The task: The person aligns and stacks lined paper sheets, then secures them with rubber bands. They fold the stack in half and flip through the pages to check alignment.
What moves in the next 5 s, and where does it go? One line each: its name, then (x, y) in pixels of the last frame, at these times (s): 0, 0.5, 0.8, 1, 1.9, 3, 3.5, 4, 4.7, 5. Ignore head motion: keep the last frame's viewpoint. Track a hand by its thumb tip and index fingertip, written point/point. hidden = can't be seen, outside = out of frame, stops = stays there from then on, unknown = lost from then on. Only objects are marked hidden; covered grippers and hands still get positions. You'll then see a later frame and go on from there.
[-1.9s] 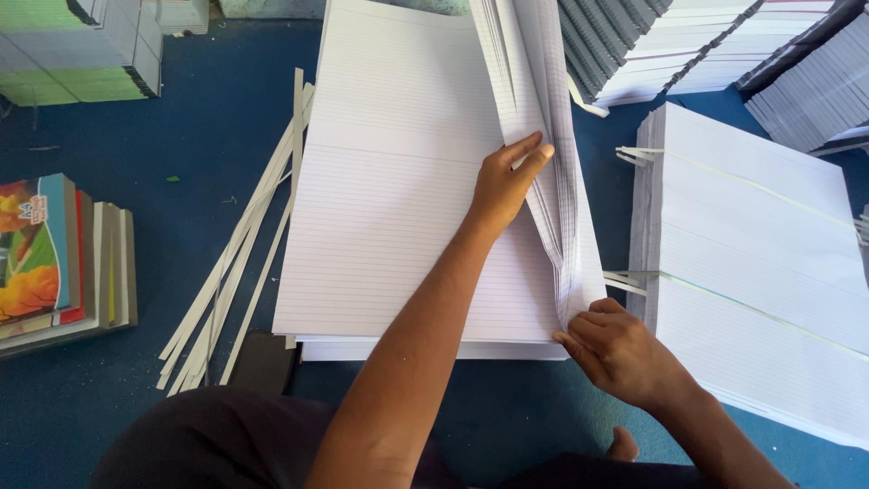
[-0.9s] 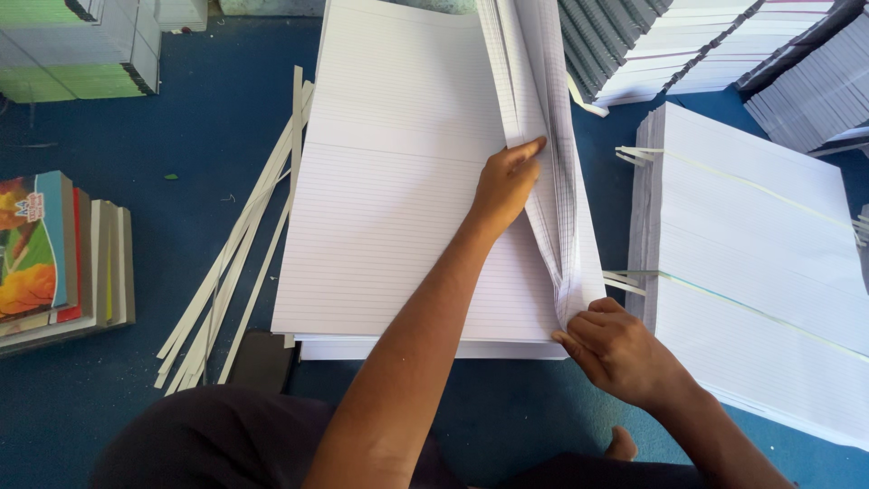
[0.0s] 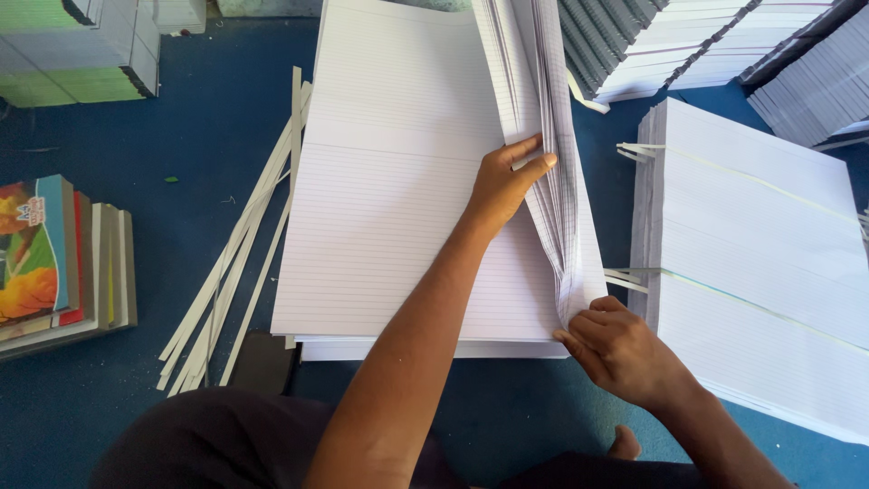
left hand: (553, 159)/(545, 139) (537, 163)/(526, 119) (539, 155)/(546, 133) (557, 159)/(542, 143) (549, 162)/(543, 143) (558, 160)/(543, 140) (552, 161)/(546, 141) (538, 160)/(547, 137) (559, 161)/(544, 141) (553, 164)/(544, 143)

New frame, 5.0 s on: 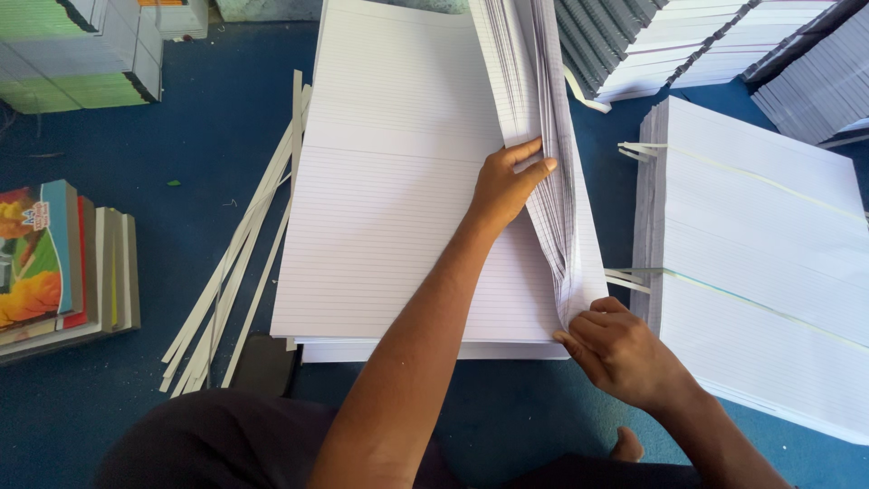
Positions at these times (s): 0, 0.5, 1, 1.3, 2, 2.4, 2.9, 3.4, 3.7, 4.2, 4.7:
left hand: (553, 163)/(544, 142) (539, 164)/(537, 122) (564, 160)/(544, 138) (561, 161)/(546, 137) (560, 160)/(547, 135) (548, 164)/(538, 116) (558, 156)/(546, 137) (551, 168)/(541, 124) (545, 161)/(550, 132) stops

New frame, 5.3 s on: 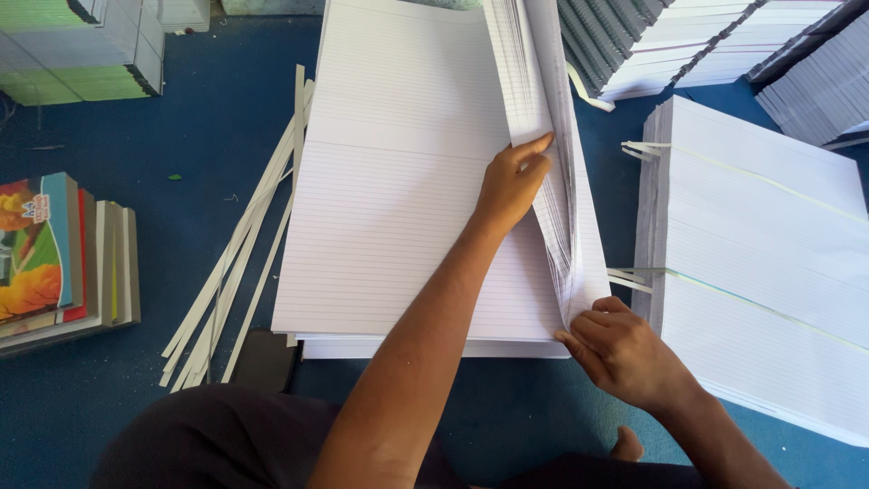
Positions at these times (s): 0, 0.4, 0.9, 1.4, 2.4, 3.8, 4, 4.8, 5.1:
left hand: (553, 154)/(553, 132) (561, 156)/(550, 137) (559, 157)/(549, 135) (548, 153)/(545, 161) (558, 164)/(548, 161) (573, 159)/(548, 139) (572, 161)/(549, 138) (561, 164)/(553, 141) (558, 164)/(552, 141)

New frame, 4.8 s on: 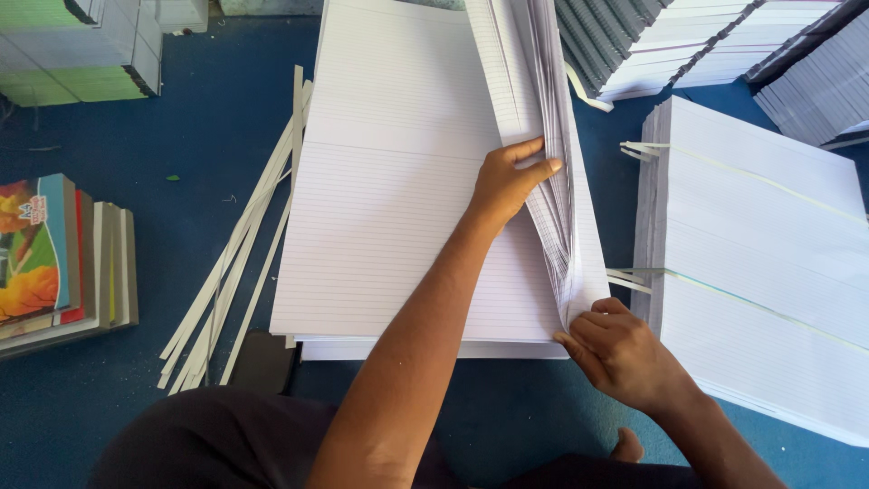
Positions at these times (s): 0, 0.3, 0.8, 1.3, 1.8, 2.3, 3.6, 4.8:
bunch of lined paper sheets: (542, 152) (541, 152) (547, 151) (544, 153) (539, 148) (538, 152) (534, 146) (490, 162)
left hand: (558, 164)/(551, 142) (556, 165)/(550, 141) (543, 164)/(551, 138) (561, 159)/(551, 152) (559, 160)/(553, 171) (549, 158)/(546, 122) (550, 162)/(549, 167) (471, 134)/(468, 155)
right hand: (558, 340)/(583, 356) (559, 340)/(583, 358) (557, 340)/(581, 356) (559, 342)/(583, 357) (559, 343)/(581, 356) (557, 342)/(582, 356) (557, 344)/(581, 358) (466, 294)/(509, 238)

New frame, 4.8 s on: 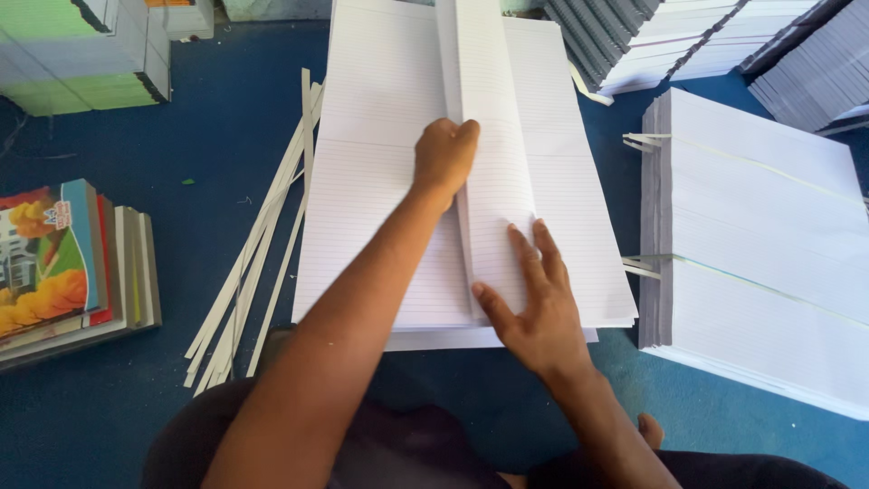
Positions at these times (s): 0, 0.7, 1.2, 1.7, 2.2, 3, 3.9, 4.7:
bunch of lined paper sheets: (492, 156) (460, 153) (451, 151) (452, 150) (442, 155) stops
bunch of lined paper sheets: (559, 177) (559, 177) (559, 177) (559, 177) (559, 177) (559, 177) (552, 160) (558, 162)
left hand: (474, 129)/(471, 150) (433, 122)/(414, 116) (576, 163)/(580, 163) (595, 172)/(606, 177) (587, 183)/(583, 187) (552, 187)/(546, 188) (573, 183)/(556, 164) (575, 166)/(554, 142)
right hand: (478, 284)/(516, 229) (461, 288)/(480, 240) (458, 294)/(478, 247) (455, 300)/(474, 257) (603, 281)/(648, 262) (622, 285)/(628, 286) (614, 299)/(627, 319) (617, 299)/(634, 310)

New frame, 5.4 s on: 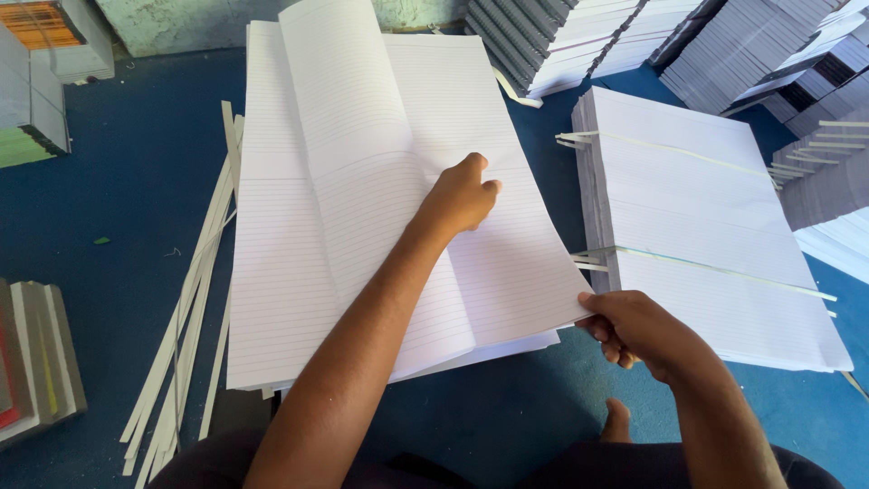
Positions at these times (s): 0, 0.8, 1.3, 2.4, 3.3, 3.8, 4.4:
bunch of lined paper sheets: (489, 187) (491, 186) (502, 181) (503, 163) stops
left hand: (493, 186)/(478, 170) (507, 185)/(491, 170) (487, 135)/(477, 161) (452, 125)/(461, 158) (437, 124)/(456, 153) (479, 135)/(475, 148) (493, 152)/(479, 149)
right hand: (584, 295)/(600, 336) (578, 303)/(594, 335) (530, 285)/(551, 314) (532, 339)/(554, 347) stops

